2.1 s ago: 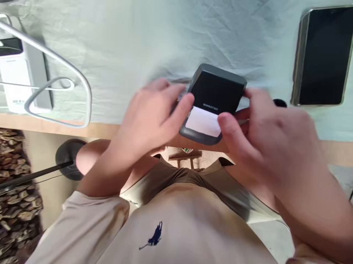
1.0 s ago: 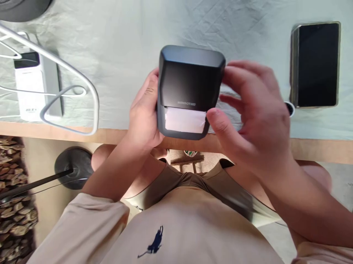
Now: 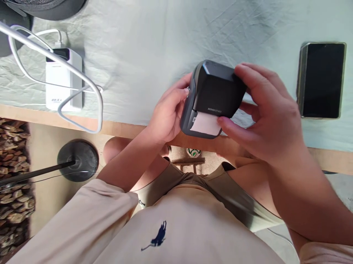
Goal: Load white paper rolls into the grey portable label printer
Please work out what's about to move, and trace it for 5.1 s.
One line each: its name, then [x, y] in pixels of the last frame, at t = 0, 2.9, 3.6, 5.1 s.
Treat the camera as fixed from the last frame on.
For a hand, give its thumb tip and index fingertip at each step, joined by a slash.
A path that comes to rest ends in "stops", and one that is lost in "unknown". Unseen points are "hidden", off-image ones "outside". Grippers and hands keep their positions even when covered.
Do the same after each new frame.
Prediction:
grey portable label printer: [211, 99] [217, 100] [211, 103] [217, 104]
white paper roll with narrow core: [206, 124] hidden [319, 82] [319, 82]
white paper roll with wide black core: hidden hidden [231, 93] [214, 134]
left hand: [194, 86]/[200, 83] [202, 79]/[210, 86] [203, 82]/[206, 91] [208, 126]/[203, 74]

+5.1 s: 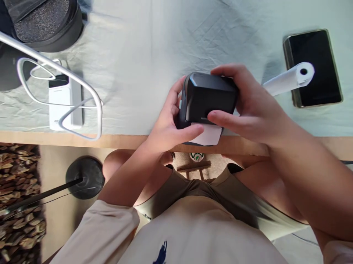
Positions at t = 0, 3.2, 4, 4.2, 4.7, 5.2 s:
grey portable label printer: [207, 105] [205, 107] [199, 113] [199, 113] [206, 110] [207, 112]
white paper roll with narrow core: [290, 79] [335, 57] [213, 95] [208, 101] [209, 117] [208, 136]
white paper roll with wide black core: [207, 135] [235, 111] stops
left hand: [201, 128]/[192, 78] [186, 93]/[194, 91] [185, 94]/[194, 91] [185, 93]/[195, 90] [208, 123]/[185, 76] [206, 135]/[181, 73]
right hand: [205, 112]/[206, 76] [319, 66]/[337, 13] [218, 103]/[213, 99] [209, 103]/[211, 103] unknown

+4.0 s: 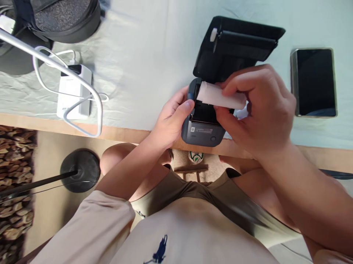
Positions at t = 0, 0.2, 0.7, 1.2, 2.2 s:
grey portable label printer: [205, 112] [205, 112] [212, 111] [212, 112] [210, 107]
white paper roll with narrow core: [221, 96] [214, 102] [213, 117] [210, 136] [207, 132]
left hand: [194, 93]/[202, 91] [194, 92]/[203, 91] [213, 122]/[194, 77] [210, 133]/[190, 74] [192, 85]/[199, 93]
right hand: [225, 104]/[221, 99] [216, 103]/[218, 103] unknown

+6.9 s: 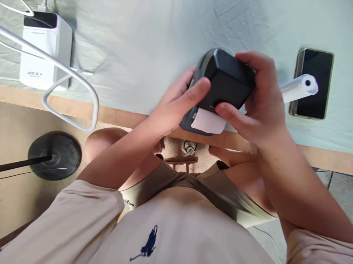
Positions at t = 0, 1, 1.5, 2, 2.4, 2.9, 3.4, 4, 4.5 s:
grey portable label printer: [217, 92] [214, 97] [211, 85] [214, 81] [218, 76] [212, 84] [215, 86] [213, 91] [215, 93]
white paper roll with narrow core: [298, 88] [298, 88] [298, 88] [298, 88] [294, 89] [292, 89] [304, 54] [241, 69] [224, 91]
white paper roll with wide black core: [210, 121] [220, 107] [274, 110] [253, 106] stops
left hand: [218, 76]/[221, 79] [218, 80]/[226, 78] [193, 63]/[203, 82] [196, 62]/[206, 77] [201, 58]/[219, 73] [195, 58]/[213, 70] [204, 62]/[212, 77] [207, 65]/[210, 77] [224, 92]/[212, 73]
right hand: [217, 111]/[230, 55] [223, 101]/[224, 84] [269, 108]/[272, 81] [257, 116]/[275, 83] [240, 102]/[230, 81] [268, 97]/[300, 78] [265, 81]/[312, 16] [241, 76]/[248, 84] [238, 97]/[239, 102]

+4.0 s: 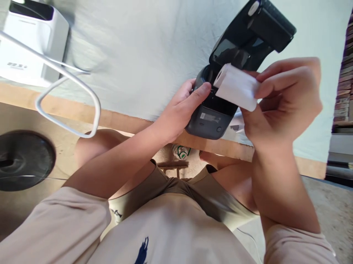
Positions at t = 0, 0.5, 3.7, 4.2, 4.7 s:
grey portable label printer: [213, 103] [215, 105] [220, 110] [220, 105] [220, 105]
white paper roll with narrow core: [238, 87] [223, 104] [224, 112] [248, 104] [268, 98]
left hand: [209, 80]/[211, 90] [224, 105]/[212, 87] [226, 93]/[226, 84] [224, 87]/[217, 86] [219, 79]/[224, 90]
right hand: [239, 93]/[243, 100] [236, 110]/[235, 115] [230, 107]/[230, 91] unknown

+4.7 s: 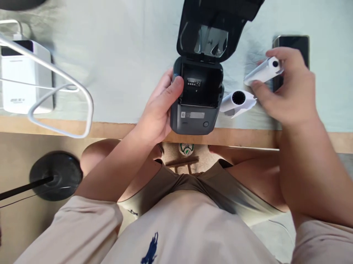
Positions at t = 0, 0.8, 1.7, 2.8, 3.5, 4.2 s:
grey portable label printer: [197, 94] [195, 96] [198, 98] [206, 99] [204, 99] [201, 100]
white paper roll with wide black core: [236, 101] hidden [206, 104] [205, 126] [203, 127] [199, 128]
left hand: [185, 66]/[197, 77] [189, 69]/[196, 68] [199, 92]/[195, 71] [205, 119]/[190, 64] [179, 64]/[203, 69] [177, 67]/[196, 69]

